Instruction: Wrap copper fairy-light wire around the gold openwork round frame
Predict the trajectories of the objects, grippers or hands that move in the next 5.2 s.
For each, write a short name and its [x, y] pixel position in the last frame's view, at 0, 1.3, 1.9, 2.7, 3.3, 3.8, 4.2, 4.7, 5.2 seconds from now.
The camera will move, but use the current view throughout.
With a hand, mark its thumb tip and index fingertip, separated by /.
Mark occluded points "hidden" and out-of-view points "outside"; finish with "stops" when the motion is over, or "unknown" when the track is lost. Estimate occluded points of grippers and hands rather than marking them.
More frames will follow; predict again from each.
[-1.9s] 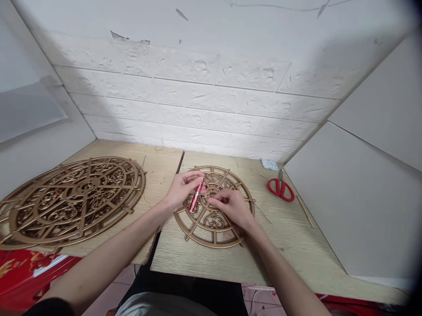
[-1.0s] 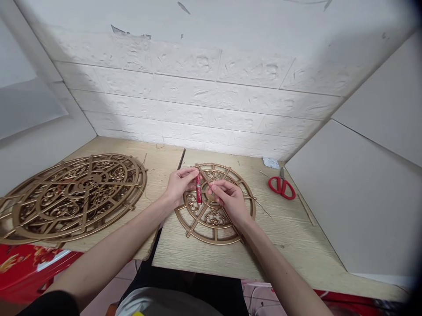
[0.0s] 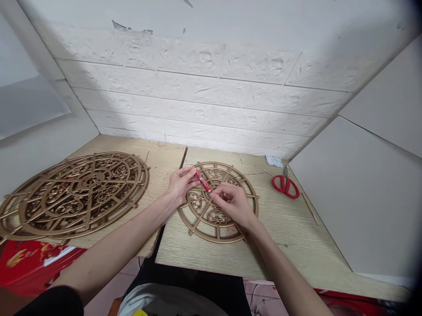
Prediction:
red battery stick: [203, 183] [205, 183] [205, 182] [204, 179] [191, 179] [188, 177] [204, 197] [199, 182] [195, 176]
copper fairy-light wire: [210, 194] [213, 188] [213, 188] [232, 177] [213, 189] [228, 177] [242, 175] [249, 174] [255, 174]
left hand: [197, 169]/[195, 169] [199, 170]/[195, 171] [197, 170]/[195, 171] [197, 166]/[194, 161] [198, 164]/[198, 161] [197, 163]/[201, 165] [217, 203]/[215, 201] [209, 183]/[211, 184] [210, 178]/[208, 179]
right hand: [212, 194]/[212, 201] [216, 192]/[208, 188] [217, 192]/[209, 187] [235, 180]/[231, 178] [216, 189]/[215, 191] [231, 178]/[229, 181] [247, 173]/[244, 173] [256, 171]/[256, 168] [260, 171]/[262, 166]

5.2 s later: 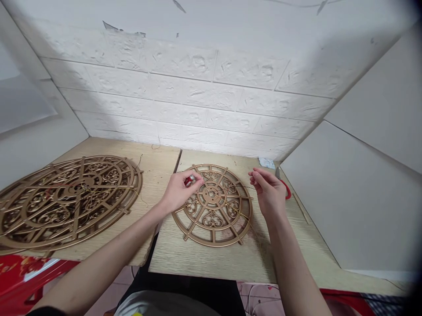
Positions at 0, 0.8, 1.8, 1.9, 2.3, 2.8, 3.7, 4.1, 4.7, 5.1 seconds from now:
red battery stick: [189, 180] [206, 191] [200, 210] [200, 210] [190, 187] [189, 185] [184, 179] [184, 179] [198, 181] [200, 182]
copper fairy-light wire: [249, 176] [214, 187] [214, 191] [213, 190] [232, 183] [223, 193] [251, 183] [254, 184] [211, 191] [212, 189]
left hand: [204, 181]/[203, 183] [214, 191]/[220, 180] [215, 195]/[213, 191] [213, 192]/[211, 188] [193, 168]/[189, 167] [191, 167]/[187, 165] [182, 165]/[179, 165] [180, 166]/[177, 165] [189, 172]/[185, 172] [189, 173]/[185, 173]
right hand: [254, 173]/[255, 169] [219, 188]/[217, 188] [214, 192]/[213, 193] [215, 190]/[212, 190] [236, 184]/[233, 186] [225, 191]/[227, 195] [266, 173]/[267, 169] [267, 171]/[269, 167] [210, 194]/[210, 195] [212, 190]/[213, 193]

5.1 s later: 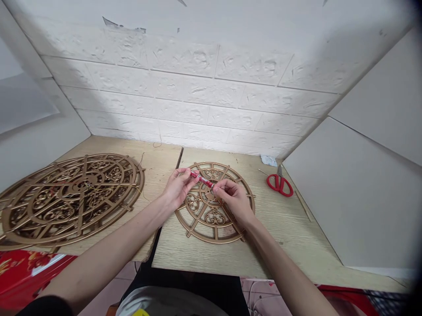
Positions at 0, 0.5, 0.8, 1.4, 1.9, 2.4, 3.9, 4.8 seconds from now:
red battery stick: [202, 180] [201, 180] [202, 179] [203, 199] [206, 204] [204, 211] [186, 177] [200, 178]
copper fairy-light wire: [214, 187] [212, 188] [212, 184] [222, 180] [217, 187] [216, 190] [243, 179] [214, 187]
left hand: [191, 171]/[187, 171] [191, 171]/[187, 171] [192, 170]/[187, 170] [213, 185]/[211, 180] [216, 191]/[219, 180] [216, 195]/[216, 190] [186, 161]/[185, 162] [188, 167]/[185, 170]
right hand: [214, 187]/[215, 190] [213, 189]/[211, 186] [214, 188]/[212, 185] [227, 183]/[227, 179] [218, 188]/[216, 187] [217, 190]/[216, 188] [253, 173]/[252, 171] [216, 189]/[212, 188]

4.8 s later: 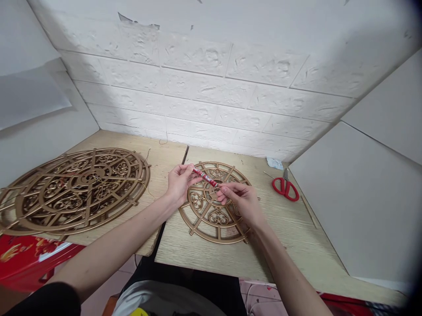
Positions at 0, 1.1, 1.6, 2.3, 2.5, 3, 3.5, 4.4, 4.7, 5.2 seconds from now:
copper fairy-light wire: [220, 187] [220, 184] [220, 183] [222, 184] [223, 180] [224, 179] [223, 182] stops
left hand: [194, 165]/[191, 168] [198, 169]/[192, 173] [198, 170]/[193, 173] [199, 169]/[192, 173] [194, 167]/[190, 170] [195, 169]/[191, 171] [195, 170]/[192, 171] [200, 168]/[194, 172] stops
right hand: [222, 188]/[218, 187] [221, 187]/[219, 182] [222, 187]/[219, 182] [224, 185]/[222, 184] [227, 183]/[225, 182] [228, 183]/[224, 178] [225, 184]/[224, 184] [224, 186]/[222, 184] stops

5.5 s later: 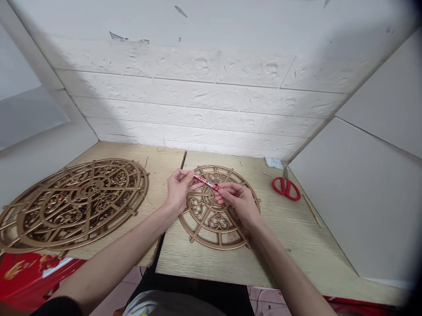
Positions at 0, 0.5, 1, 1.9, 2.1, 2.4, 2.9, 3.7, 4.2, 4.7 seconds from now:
red battery stick: [206, 182] [204, 181] [205, 180] [218, 173] [220, 174] [222, 172] [224, 169] [235, 183] [236, 181] [243, 196]
copper fairy-light wire: [219, 188] [215, 191] [217, 190] [190, 175] [192, 171] [198, 176] [193, 163] [192, 169] [194, 167] [224, 239]
left hand: [197, 171]/[190, 176] [195, 169]/[194, 170] [194, 168]/[194, 169] [187, 177]/[189, 176] [190, 176]/[192, 173] [197, 176]/[199, 177] [186, 163]/[187, 165] [186, 166]/[181, 172] [191, 171]/[195, 170] [220, 221]/[219, 225]
right hand: [219, 190]/[218, 187] [214, 193]/[213, 191] [217, 192]/[215, 190] [230, 184]/[230, 183] [232, 181]/[231, 182] [235, 181]/[233, 181] [236, 178]/[233, 179] [252, 178]/[245, 179] [252, 176]/[245, 176] [249, 179]/[243, 179]

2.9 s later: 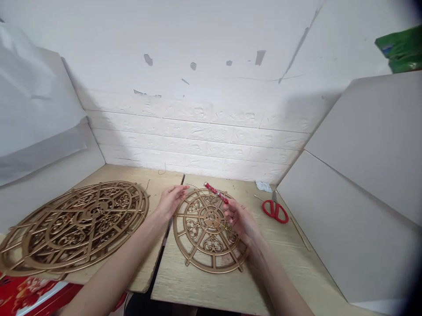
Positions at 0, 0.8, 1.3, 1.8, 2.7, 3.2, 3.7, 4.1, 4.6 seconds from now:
red battery stick: [216, 193] [225, 206] [226, 203] [232, 217] [223, 239] [228, 230] [233, 222] [227, 233] [227, 231]
copper fairy-light wire: [189, 187] [189, 192] [190, 190] [215, 259] [213, 216] [206, 204] [198, 197] [203, 198] [199, 198]
left hand: [183, 187]/[184, 188] [184, 190]/[179, 195] [188, 194]/[191, 193] [212, 241]/[212, 246] [211, 215]/[213, 216] [205, 207]/[205, 206] [197, 197]/[197, 198] [201, 201]/[204, 195] [198, 197]/[198, 197]
right hand: [226, 201]/[224, 201] [238, 201]/[233, 201] [238, 199]/[234, 199] [235, 202]/[231, 202] [224, 214]/[219, 218] [228, 209]/[224, 213] [237, 203]/[232, 206] [227, 211]/[224, 216] [228, 210]/[224, 213]

